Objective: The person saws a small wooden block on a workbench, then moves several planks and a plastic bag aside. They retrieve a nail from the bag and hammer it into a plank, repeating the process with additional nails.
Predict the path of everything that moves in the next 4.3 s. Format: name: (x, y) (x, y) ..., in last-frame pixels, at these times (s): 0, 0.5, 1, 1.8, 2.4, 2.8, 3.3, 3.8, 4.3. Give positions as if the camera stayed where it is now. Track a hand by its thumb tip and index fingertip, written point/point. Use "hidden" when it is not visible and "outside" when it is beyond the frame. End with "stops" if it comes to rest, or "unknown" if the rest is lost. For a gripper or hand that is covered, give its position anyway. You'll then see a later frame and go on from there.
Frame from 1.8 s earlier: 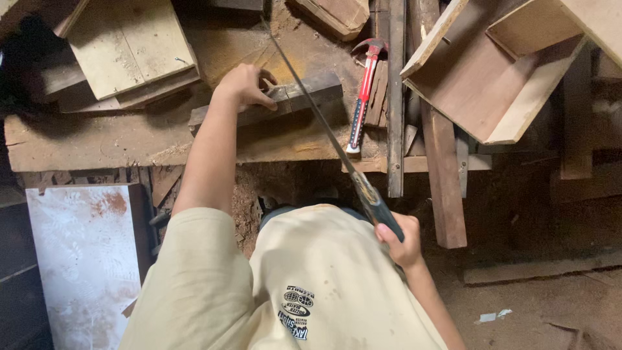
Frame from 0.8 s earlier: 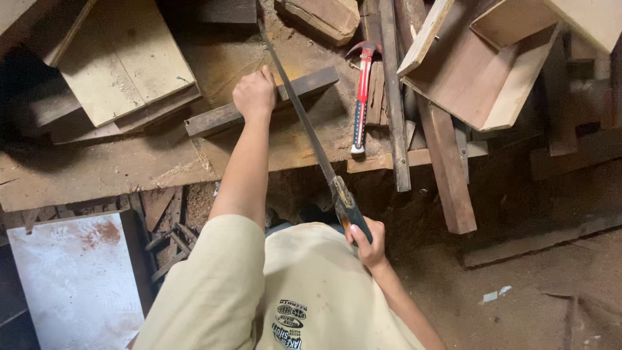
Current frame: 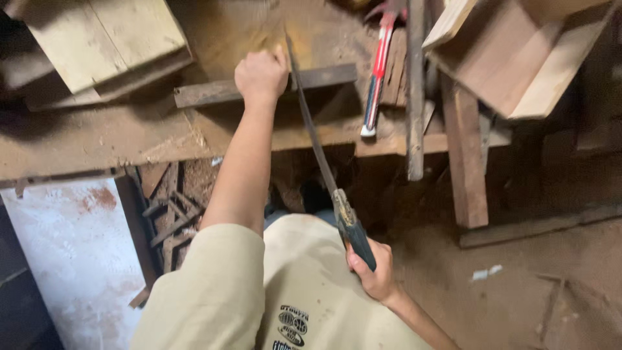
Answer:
hand saw: (324, 167) (303, 126) (324, 182) (328, 186) (316, 141) (337, 194) (315, 130) (320, 158) (310, 115)
wide dark wooden block: (248, 88) (240, 95) (241, 97) (243, 100) (245, 102) (245, 99) stops
left hand: (278, 44)/(270, 70) (282, 54)/(275, 77) (282, 54)/(275, 75) (283, 58)/(278, 79) (283, 58)/(280, 79) (284, 55)/(279, 79) (287, 60)/(282, 86) stops
right hand: (351, 252)/(351, 257) (311, 198)/(310, 208) (348, 264)/(346, 270) (351, 268)/(347, 273) (332, 213)/(329, 222) (361, 271)/(356, 280) (329, 207)/(326, 215) (334, 232)/(335, 243) (319, 189)/(314, 195)

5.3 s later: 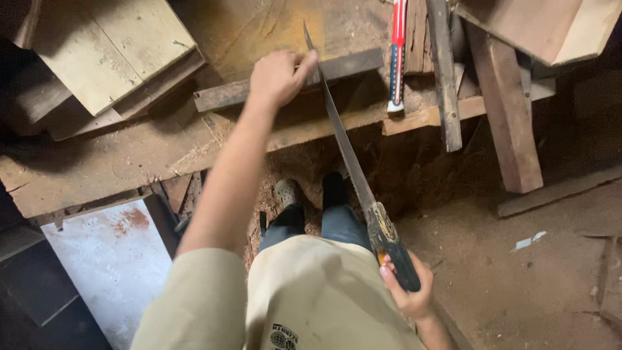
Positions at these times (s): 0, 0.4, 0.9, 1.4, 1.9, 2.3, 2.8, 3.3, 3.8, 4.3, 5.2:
hand saw: (358, 177) (361, 203) (329, 127) (368, 205) (329, 120) (374, 137) outside outside outside stops
wide dark wooden block: (255, 87) (252, 82) (253, 95) (254, 91) (251, 92) (251, 88) (253, 88) (253, 88) (268, 109) (260, 79) (262, 78)
left hand: (317, 56)/(303, 64) (289, 66)/(294, 59) (291, 77)/(297, 66) (288, 74)/(296, 63) (289, 83)/(297, 71) (289, 80)/(297, 64) (272, 133)/(258, 122) (215, 116)/(193, 115) (244, 122)/(219, 82) (231, 109)/(228, 75) (263, 101)/(225, 70)
right hand: (384, 269)/(386, 259) (387, 288)/(390, 285) (349, 200)/(348, 201) (399, 292)/(399, 288) (349, 195)/(348, 193) (408, 225)/(410, 227) (404, 42)/(409, 34) (381, 32)/(378, 6) (297, 109)/(284, 88) (280, 74)/(267, 59) outside

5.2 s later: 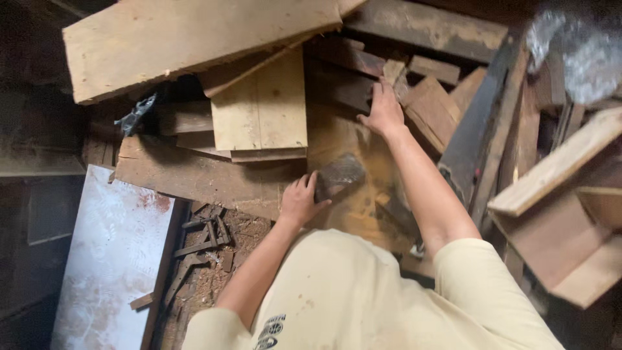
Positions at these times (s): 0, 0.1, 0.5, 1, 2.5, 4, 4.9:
wide dark wooden block: (333, 179) (327, 171) (319, 164) (317, 180) (330, 184) (339, 167) (334, 163)
short dark wooden offcut: (398, 216) (398, 216) (398, 216) (398, 216) hidden (472, 116) (421, 176)
narrow dark brown wooden block: (345, 92) (341, 95) (348, 118) (347, 182) hidden hidden hidden
left hand: (329, 206)/(315, 172) (326, 202)/(308, 171) (318, 201)/(302, 166) (315, 199)/(305, 163) (315, 235)/(314, 184) (429, 146)/(444, 105) (310, 181)/(292, 154)
right hand: (359, 118)/(376, 83) (359, 116)/(374, 82) (351, 164)/(379, 138) (326, 223)/(364, 198) (350, 204)/(377, 163) (433, 143)/(451, 124) (322, 201)/(325, 171)

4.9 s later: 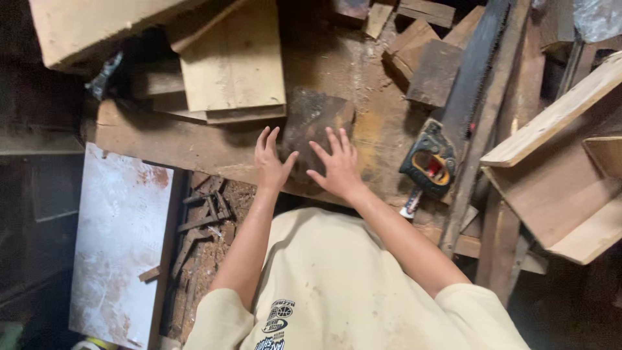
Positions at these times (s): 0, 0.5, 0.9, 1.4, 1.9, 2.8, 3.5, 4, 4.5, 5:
wide dark wooden block: (317, 131) (293, 189) stops
pale square plywood box: (233, 60) (233, 60) (231, 109) (203, 130) (202, 136) (102, 180) outside outside outside (149, 184)
black plastic bag: (109, 75) (109, 75) (109, 75) (109, 75) (109, 75) (141, 113) (101, 144) (70, 150) (46, 188) (150, 168)
left hand: (297, 153)/(275, 125) (247, 149)/(205, 144) (225, 154)/(198, 151) (184, 159)/(156, 155) (190, 156)/(173, 150) (144, 126)/(141, 117) (144, 166)/(90, 163) (75, 160)/(72, 159) (40, 164)/(24, 162) (236, 195)/(205, 169)
right hand: (310, 173)/(312, 141) (270, 153)/(293, 112) (254, 172)/(278, 144) (238, 211)/(247, 174) (250, 159)/(284, 138) (198, 172)/(205, 154) (131, 133)/(115, 124) (105, 135)/(98, 128) (88, 161)/(72, 153) (195, 156)/(190, 145)

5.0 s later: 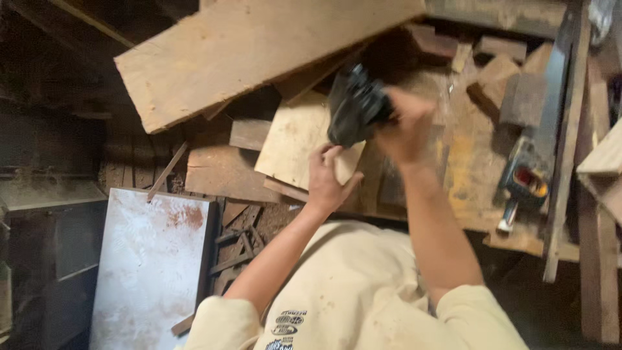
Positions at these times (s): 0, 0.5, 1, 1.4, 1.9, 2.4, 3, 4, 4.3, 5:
wide dark wooden block: (391, 180) (391, 180) (391, 180) (391, 180) (391, 180) (396, 135) (419, 171) stops
pale square plywood box: (306, 144) (329, 121) (312, 114) (265, 128) (284, 137) (267, 131) (298, 163) stops
black plastic bag: (356, 105) (445, 60) (476, 31) (447, 3) (485, 10) stops
long wide plywood plank: (272, 44) (272, 44) (272, 44) (272, 44) (272, 44) (272, 44) (269, 40) (279, 55) (285, 53) (391, 100)
left hand: (359, 167)/(340, 138) (327, 167)/(354, 134) (289, 169)/(276, 136) (255, 195)/(241, 195) (271, 187)/(256, 189) (222, 179)/(191, 192) (213, 123)/(211, 121) (240, 97)/(246, 101) (243, 100)/(248, 106) (349, 133)/(345, 138)
right hand: (371, 105)/(376, 91) (476, 48)/(479, 58) (487, 37)/(486, 37) (445, 66)/(474, 25) (406, 106)/(412, 84) (394, 116)/(405, 95) (408, 65)/(411, 59) (413, 68)/(412, 57) (425, 73)/(427, 61) (532, 177)/(534, 160)

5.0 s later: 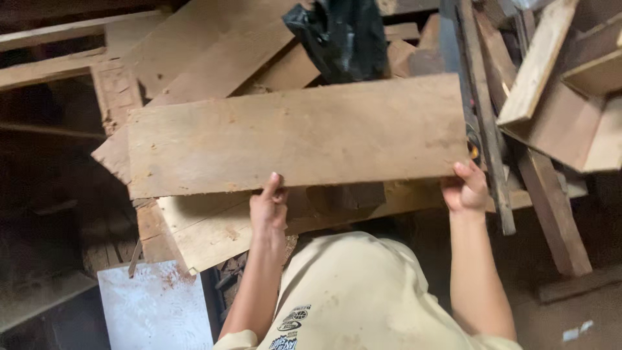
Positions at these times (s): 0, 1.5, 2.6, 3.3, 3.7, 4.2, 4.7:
long wide plywood plank: (299, 136) (349, 147) (364, 147) (367, 155) (367, 155) (288, 183) (256, 193)
left hand: (274, 176)/(275, 180) (341, 189)/(334, 184) (222, 161)/(209, 160) (221, 157)/(215, 168) (230, 148)/(220, 167) (138, 206)/(142, 218) (140, 215)/(112, 223)
right hand: (457, 169)/(456, 150) (471, 136)/(464, 148) (502, 112)/(514, 106) (494, 121)/(507, 131) (486, 122)/(500, 126) (400, 117)/(413, 119) (349, 128)/(374, 112)

